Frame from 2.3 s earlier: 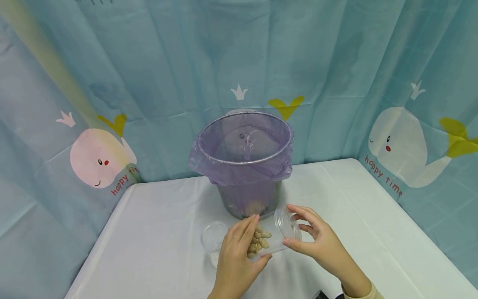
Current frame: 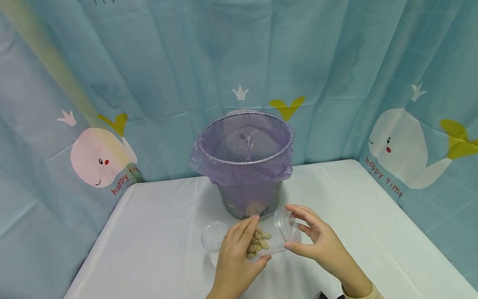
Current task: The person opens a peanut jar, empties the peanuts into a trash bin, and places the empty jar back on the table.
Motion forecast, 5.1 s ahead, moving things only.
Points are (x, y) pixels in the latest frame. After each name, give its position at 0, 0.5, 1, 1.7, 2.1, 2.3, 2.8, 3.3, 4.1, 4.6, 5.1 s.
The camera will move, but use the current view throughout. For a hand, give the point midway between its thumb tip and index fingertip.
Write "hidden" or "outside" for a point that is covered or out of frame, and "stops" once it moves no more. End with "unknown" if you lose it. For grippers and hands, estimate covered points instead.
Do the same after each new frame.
clear plastic jar with peanuts: (265, 236) (266, 236) (266, 236) (265, 236) (264, 235) (265, 233) (262, 233) (260, 229) (256, 223) stops
clear round jar lid: (288, 226) (289, 224) (289, 225) (289, 224) (290, 223) (291, 222) (297, 220) (305, 217) (307, 221) stops
left hand: (261, 240) (262, 240) (262, 239) (261, 240) (260, 239) (260, 238) (257, 237) (255, 232) (250, 227) stops
right hand: (282, 226) (284, 220) (283, 223) (286, 224) (286, 223) (287, 222) (293, 220) (301, 218) stops

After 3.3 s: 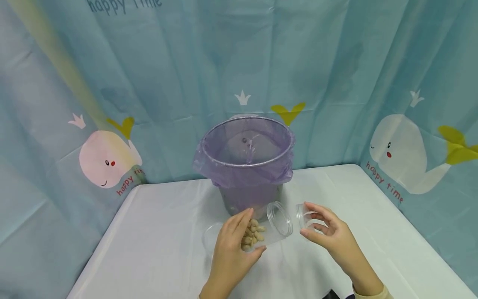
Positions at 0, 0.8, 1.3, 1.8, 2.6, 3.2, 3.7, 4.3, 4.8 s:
clear round jar lid: (304, 218) (306, 223) (306, 223) (307, 223) (309, 229) (309, 233) (309, 237) stops
right hand: (299, 219) (298, 222) (298, 222) (299, 222) (300, 227) (301, 233) (301, 236) stops

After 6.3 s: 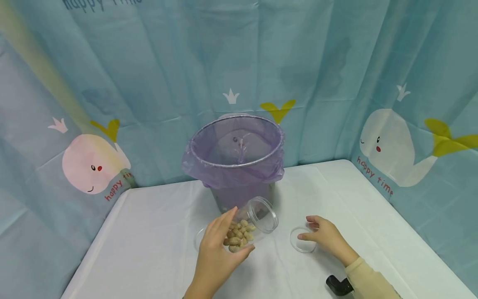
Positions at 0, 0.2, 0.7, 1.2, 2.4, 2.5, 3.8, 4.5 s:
clear plastic jar with peanuts: (247, 225) (244, 223) (238, 214) (227, 200) (212, 167) (211, 164) (203, 143) (206, 131)
left hand: (240, 231) (237, 228) (231, 218) (220, 206) (203, 172) (201, 169) (194, 145) (197, 131)
right hand: (299, 230) (299, 226) (297, 221) (295, 215) (294, 192) (295, 187) (293, 131) (278, 121)

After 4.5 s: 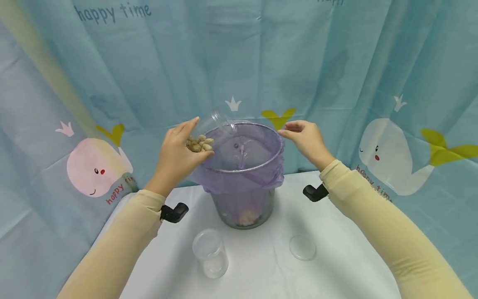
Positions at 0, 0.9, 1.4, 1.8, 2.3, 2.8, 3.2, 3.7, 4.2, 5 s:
clear plastic jar with peanuts: (208, 135) (212, 129) (214, 132) (218, 134) (218, 135) (216, 137) (217, 142) (219, 145) (220, 145) (211, 133)
left hand: (200, 135) (204, 128) (205, 129) (208, 132) (208, 133) (207, 136) (209, 140) (213, 141) (213, 141) (201, 131)
right hand: (278, 128) (274, 121) (274, 127) (271, 130) (271, 132) stops

